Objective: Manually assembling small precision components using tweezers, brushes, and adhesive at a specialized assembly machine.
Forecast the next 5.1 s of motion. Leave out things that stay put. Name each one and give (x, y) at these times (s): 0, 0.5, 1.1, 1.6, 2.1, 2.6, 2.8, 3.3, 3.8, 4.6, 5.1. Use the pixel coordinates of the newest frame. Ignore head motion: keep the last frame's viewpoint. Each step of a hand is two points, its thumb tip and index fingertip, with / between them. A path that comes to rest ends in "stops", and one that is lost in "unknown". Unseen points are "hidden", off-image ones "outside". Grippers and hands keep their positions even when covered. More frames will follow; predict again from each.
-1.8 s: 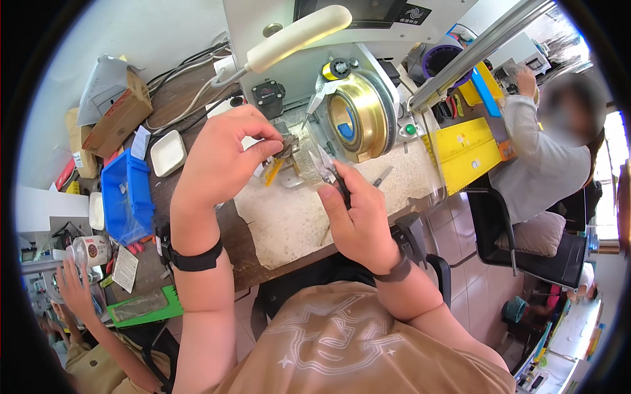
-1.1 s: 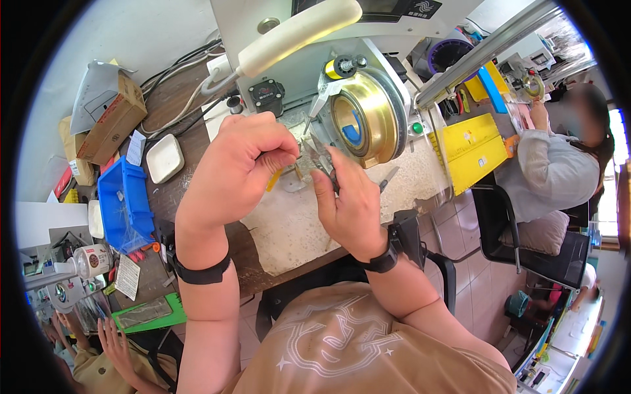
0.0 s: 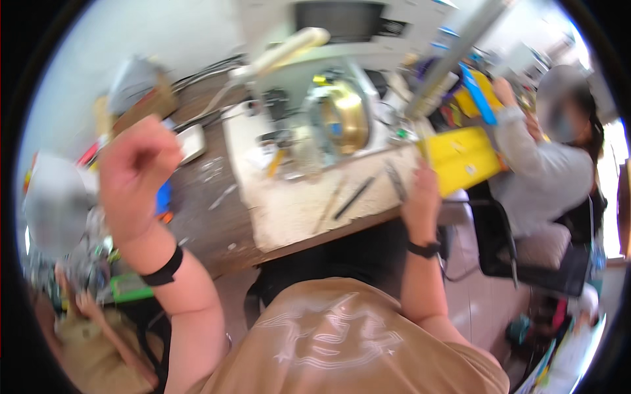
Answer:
white glue bottle with needle tip: hidden hidden hidden hidden hidden hidden hidden (446, 85) (489, 143) (392, 187) (391, 185)
left hand: (180, 147)/(169, 157) (119, 168)/(117, 164) (248, 152)/(253, 150) (273, 152)/(277, 160) (270, 131)/(267, 130) (297, 144)/(291, 139) (311, 175)/(308, 170) (305, 179)/(303, 176) (313, 178)/(316, 173) (314, 177)/(311, 174) (318, 181)/(314, 176)
right hand: (414, 175)/(419, 162) (456, 179)/(437, 163) (292, 162)/(294, 156) (302, 126)/(296, 132) (301, 126)/(297, 133) (306, 135)/(304, 144) (322, 170)/(319, 172) (453, 85)/(458, 87) (507, 147)/(493, 140) (398, 196)/(407, 177) (397, 195)/(407, 176)

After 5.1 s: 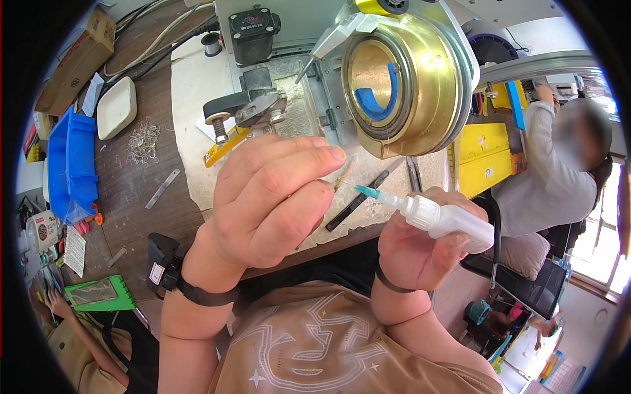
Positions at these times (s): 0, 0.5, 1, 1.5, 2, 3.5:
right hand: (451, 245)/(463, 207) (446, 250)/(456, 209) (451, 246)/(456, 208) (451, 242)/(455, 207) (451, 244)/(456, 212) (448, 240)/(452, 199)

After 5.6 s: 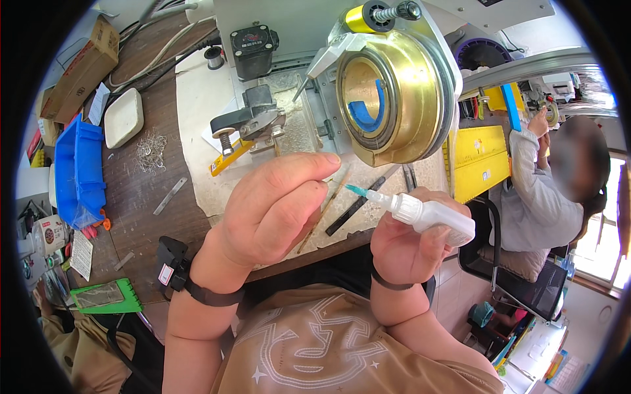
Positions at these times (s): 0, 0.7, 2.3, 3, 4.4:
metal thread snips: (409, 178) (409, 178) (409, 178) (409, 178) (397, 231)
white glue bottle with needle tip: (425, 215) (444, 226) hidden hidden hidden
right hand: (439, 242)/(443, 206) (459, 253)/(455, 213) (565, 124)/(568, 125) (368, 214)/(364, 206) (356, 225)/(388, 203)

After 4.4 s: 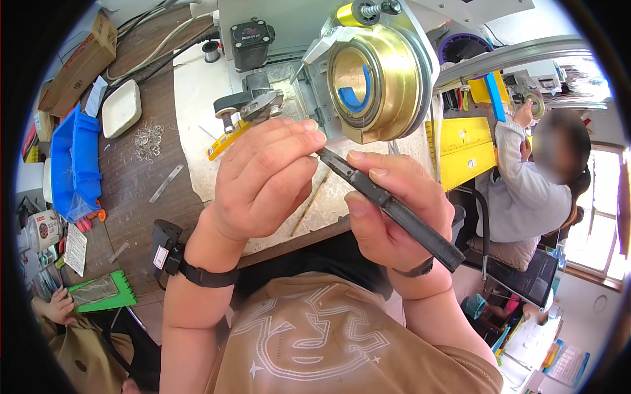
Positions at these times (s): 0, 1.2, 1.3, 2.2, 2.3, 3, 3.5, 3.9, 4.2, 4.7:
metal thread snips: (386, 204) hidden hidden hidden hidden (394, 167) stops
thin fishing line with small hook: (318, 154) (351, 149) (354, 151) hidden hidden hidden (418, 311) (418, 312) (429, 315) hidden
left hand: (305, 158)/(310, 159) (331, 145)/(324, 145) (338, 149)/(329, 149) (277, 125)/(273, 119) (268, 116)/(260, 109) (240, 113)/(233, 107) (370, 292)/(409, 319) (377, 293)/(417, 318) (388, 280)/(402, 282) (406, 264)/(469, 208)
right hand: (347, 199)/(377, 172) (372, 175)/(373, 160) (377, 167)/(384, 152) (412, 145)/(418, 137) (424, 133)/(429, 128) (471, 103)/(473, 99) (437, 324)/(445, 315) (434, 314)/(438, 310) (436, 312)/(444, 313) (454, 318)/(478, 330)

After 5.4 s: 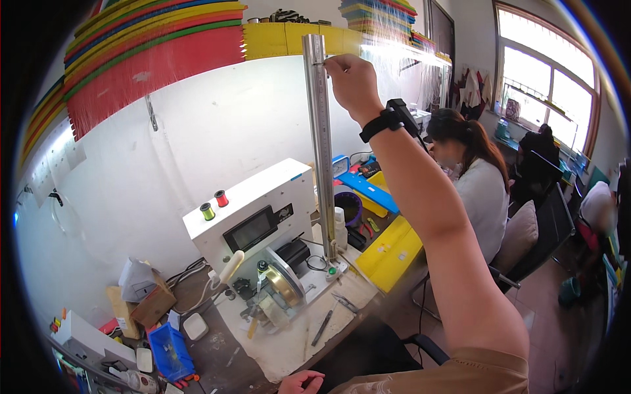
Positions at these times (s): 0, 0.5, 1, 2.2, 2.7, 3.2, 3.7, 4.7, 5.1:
thin fishing line with small hook: (322, 64) (325, 81) hidden hidden hidden hidden hidden hidden hidden
left hand: (321, 379)/(323, 375) (300, 372)/(302, 371) (278, 361)/(279, 364) (257, 365)/(258, 370) (279, 357)/(280, 356) (273, 300)/(272, 290) (273, 297)/(277, 297) outside outside
right hand: (327, 63)/(328, 66) (332, 84)/(333, 85) (339, 244)/(341, 244) (314, 289)/(320, 287) (295, 348)/(293, 343) (284, 285)/(280, 284) (282, 286)/(278, 285) outside outside

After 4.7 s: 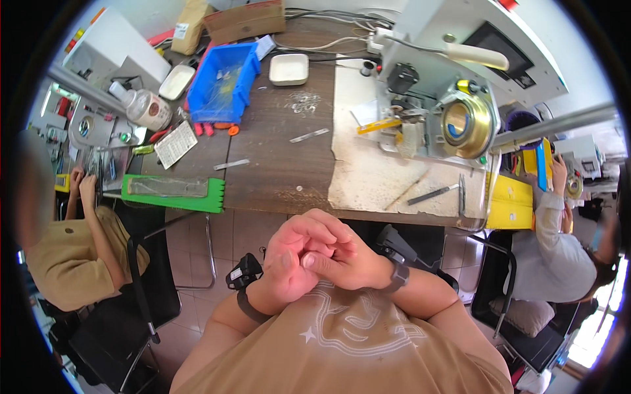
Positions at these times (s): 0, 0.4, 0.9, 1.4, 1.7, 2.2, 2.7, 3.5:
left hand: (280, 250)/(326, 236) (227, 210)/(266, 213) (291, 125)/(291, 125) (295, 114)/(297, 112) (299, 115)/(303, 112) (292, 117)/(293, 115) (300, 119)/(301, 119) (278, 149)/(281, 151)
right hand: (302, 265)/(304, 259) (275, 251)/(288, 237) (308, 140)/(311, 122) (309, 141)/(307, 120) (310, 138)/(305, 122) (310, 142)/(305, 123) (350, 145)/(354, 143) (580, 293)/(577, 292)

